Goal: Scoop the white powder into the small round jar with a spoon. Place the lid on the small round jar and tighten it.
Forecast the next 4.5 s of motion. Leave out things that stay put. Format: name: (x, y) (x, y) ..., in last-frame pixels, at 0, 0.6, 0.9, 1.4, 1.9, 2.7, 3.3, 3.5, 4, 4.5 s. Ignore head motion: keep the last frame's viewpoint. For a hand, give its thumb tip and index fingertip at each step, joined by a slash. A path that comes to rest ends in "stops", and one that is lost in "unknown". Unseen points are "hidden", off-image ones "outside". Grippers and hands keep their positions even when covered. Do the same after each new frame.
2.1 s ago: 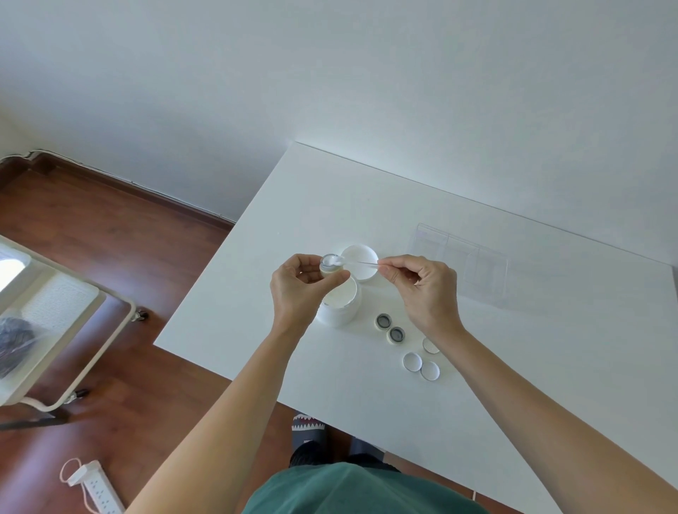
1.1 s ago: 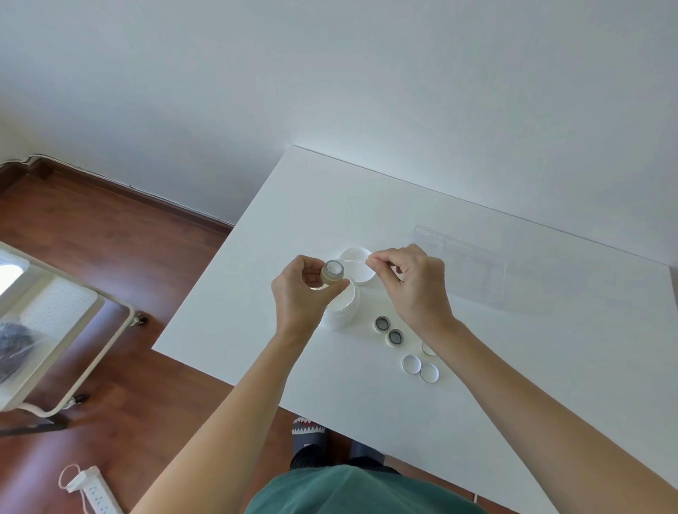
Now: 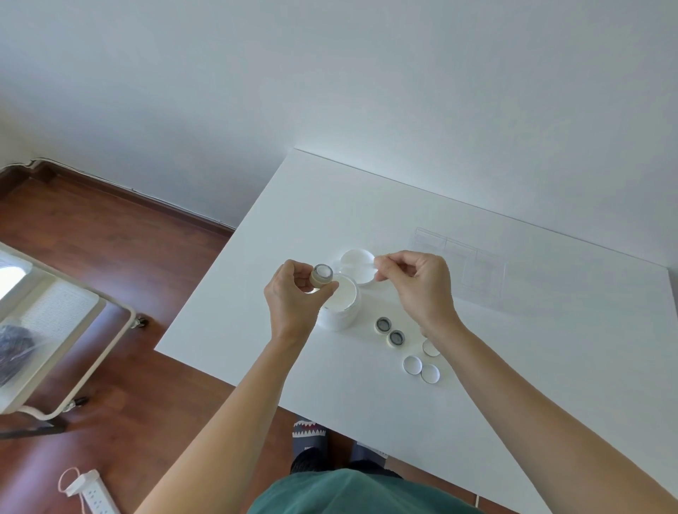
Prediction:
small round frosted jar: (321, 276) (310, 282) (316, 282) (341, 277) (368, 284) (417, 290) (412, 281) (413, 279) (422, 267) (423, 264)
small gold jar lid with white lining: (430, 348) (430, 348) (430, 348) (430, 348) (442, 340) (447, 282) (440, 269) (442, 266) (457, 252) (460, 252)
small translucent plastic spoon: (358, 265) (369, 277) (368, 275) (378, 279) (378, 279) hidden hidden hidden hidden hidden
left hand: (336, 285)/(314, 277) (322, 294)/(306, 280) (328, 295)/(312, 279) (351, 291)/(339, 274) (377, 298)/(367, 280) (424, 306)/(417, 288) (430, 293)/(416, 278) (433, 293)/(416, 275) (429, 277)/(432, 262) (424, 261)/(426, 255)
right hand: (379, 257)/(376, 270) (386, 275)/(385, 284) (383, 274)/(383, 283) (449, 328)/(442, 320) (443, 345)/(437, 341) (438, 274)/(426, 263) (424, 277)/(423, 259) (423, 276)/(419, 261) (439, 267)/(427, 246) (439, 264)/(426, 240)

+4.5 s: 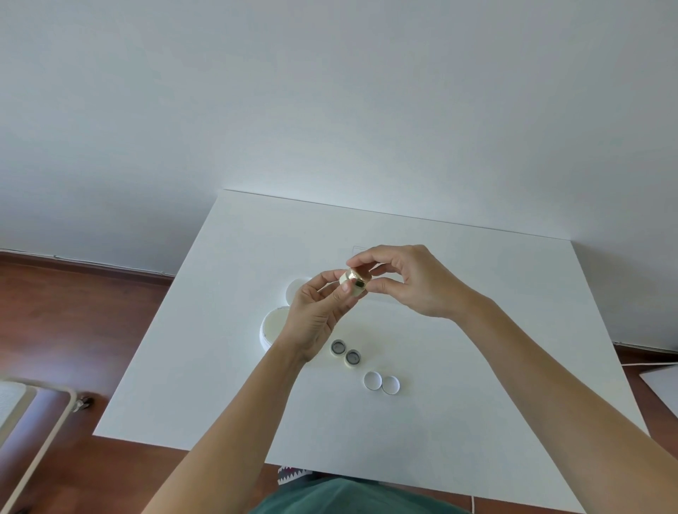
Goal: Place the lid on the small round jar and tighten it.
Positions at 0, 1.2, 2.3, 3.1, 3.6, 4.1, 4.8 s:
small round frosted jar: (352, 285) (355, 290) (355, 290) (357, 287) (359, 289) (362, 290) (383, 309)
small gold jar lid with white lining: (356, 279) (359, 281) (359, 282) (362, 280) (363, 282) (366, 283) (390, 307)
left hand: (352, 283)/(354, 276) (350, 288)/(361, 280) (351, 287)/(364, 282) (353, 284)/(366, 279) (355, 284)/(369, 283) (357, 287)/(371, 284) (350, 313)/(348, 306)
right hand: (365, 283)/(349, 263) (357, 284)/(367, 279) (358, 288)/(357, 272) (362, 286)/(358, 272) (365, 289)/(359, 274) (365, 288)/(366, 281) (389, 315)/(388, 308)

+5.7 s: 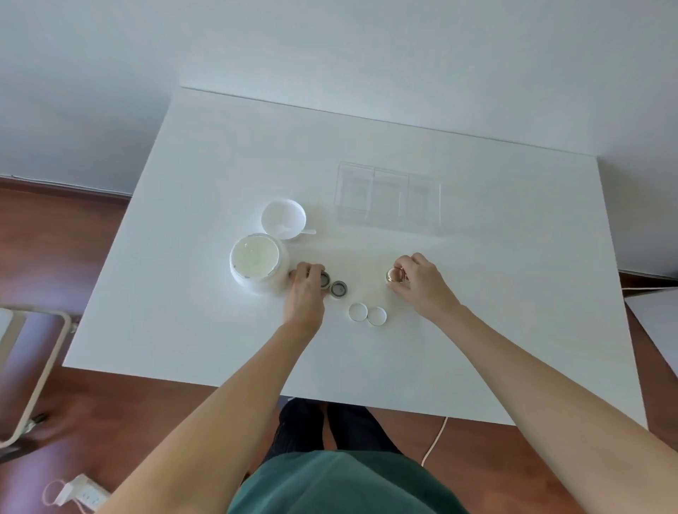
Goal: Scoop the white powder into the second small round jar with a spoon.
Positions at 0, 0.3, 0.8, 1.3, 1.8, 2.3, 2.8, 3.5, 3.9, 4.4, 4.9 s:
small round frosted jar: (323, 280) (317, 275) (239, 271) (218, 279) (188, 280) (185, 284) (182, 289) (204, 275) (222, 255) (226, 251) (221, 242)
small translucent plastic spoon: (301, 230) (301, 230) (301, 230) (298, 229) (265, 215) (258, 249) (262, 251) (274, 228) (268, 222) (261, 224) (245, 233)
left hand: (317, 293)/(319, 274) (314, 287)/(314, 267) (262, 276)/(249, 261) (247, 286)/(230, 270) (221, 286)/(203, 268) (221, 292)/(202, 271) (219, 294)/(199, 274) (238, 283)/(221, 264) (255, 265)/(240, 244) (260, 260)/(242, 240) (256, 247)/(239, 234)
right hand: (392, 282)/(399, 275) (374, 252)/(379, 241) (311, 235)/(322, 229) (310, 237)/(310, 235) (284, 211)/(282, 209) (269, 235)/(274, 249) (280, 236)/(279, 249) (298, 216)/(296, 227) (293, 198)/(292, 212) (278, 199)/(277, 214) (263, 230)/(256, 229)

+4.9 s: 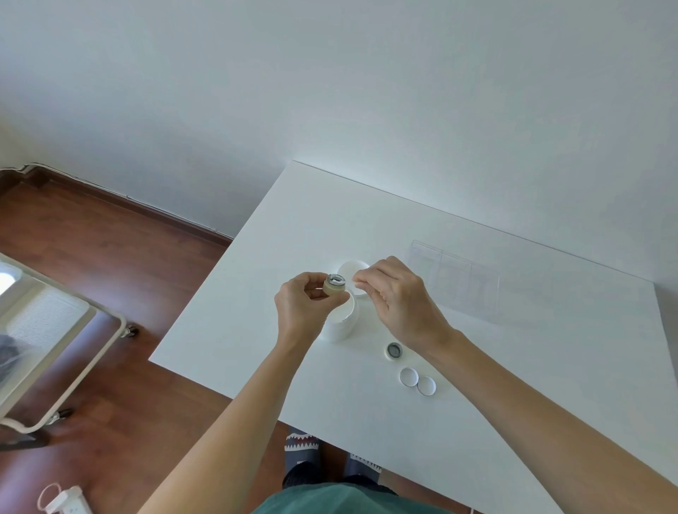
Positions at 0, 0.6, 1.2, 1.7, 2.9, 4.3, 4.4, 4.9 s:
small round frosted jar: (335, 285) (335, 282) (296, 292) (292, 298) (333, 290) (335, 279) (335, 278) (316, 288)
small translucent plastic spoon: (347, 282) (353, 276) (345, 291) (340, 304) (359, 273) (355, 277) (358, 275) (354, 286)
left hand: (346, 295)/(334, 282) (347, 294)/(335, 279) (308, 304)/(293, 286) (304, 310)/(289, 290) (341, 304)/(333, 285) (348, 291)/(336, 274) (347, 291)/(335, 273) (325, 304)/(315, 282)
right hand: (365, 283)/(359, 281) (378, 271)/(373, 268) (359, 282)/(359, 294) (355, 294)/(349, 302) (387, 263)/(382, 269) (387, 278)/(377, 273) (389, 274)/(381, 270) (371, 280)/(368, 287)

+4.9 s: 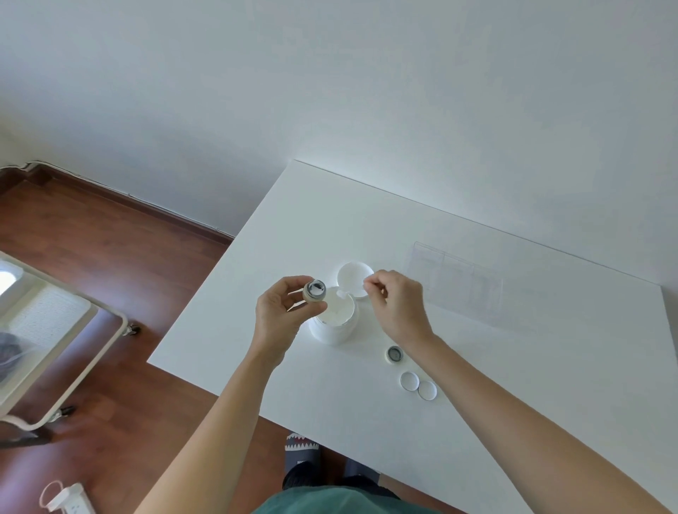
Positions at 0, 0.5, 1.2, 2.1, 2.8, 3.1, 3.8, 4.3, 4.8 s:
small round frosted jar: (315, 291) (295, 298) (303, 298) (337, 292) (334, 282) (333, 280) (313, 283) (298, 289) (300, 290)
small translucent plastic spoon: (354, 289) (336, 302) (352, 300) (361, 273) (350, 278) (356, 277) (352, 297) (334, 304) (351, 300)
left hand: (324, 307)/(314, 285) (304, 314)/(295, 293) (311, 313)/(301, 293) (342, 308)/(337, 285) (339, 296)/(335, 276) (339, 296)/(335, 275) (316, 295)/(318, 276) (290, 294)/(300, 279) (297, 304)/(300, 280)
right hand: (371, 284)/(368, 290) (348, 293)/(344, 300) (376, 296)/(375, 300) (388, 257)/(381, 267) (375, 278)/(369, 276) (386, 280)/(378, 277) (367, 286)/(365, 295) (347, 293)/(346, 301) (377, 295)/(375, 302)

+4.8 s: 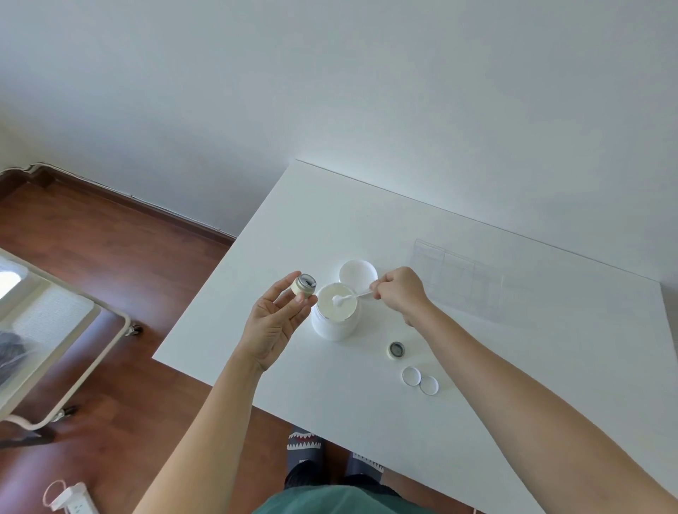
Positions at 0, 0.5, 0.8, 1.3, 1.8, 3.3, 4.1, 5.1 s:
small round frosted jar: (304, 285) (325, 288) (334, 286) (334, 284) (329, 279) (337, 274) (334, 270) (295, 289)
small translucent plastic spoon: (354, 296) (365, 265) (357, 267) (352, 266) (347, 267) (351, 265) (369, 261) (339, 300)
left hand: (301, 298)/(303, 276) (323, 298)/(327, 282) (330, 295)/(335, 279) (329, 291)/(337, 277) (322, 283)/(336, 274) (330, 280)/(344, 267) (327, 277)/(340, 264) (286, 295)/(294, 279)
right hand: (379, 291)/(378, 297) (393, 256)/(387, 262) (386, 252)/(378, 261) (372, 248)/(366, 259) (368, 267)/(364, 265) (374, 273)/(369, 267) (401, 260)/(394, 257) (357, 291)/(354, 301)

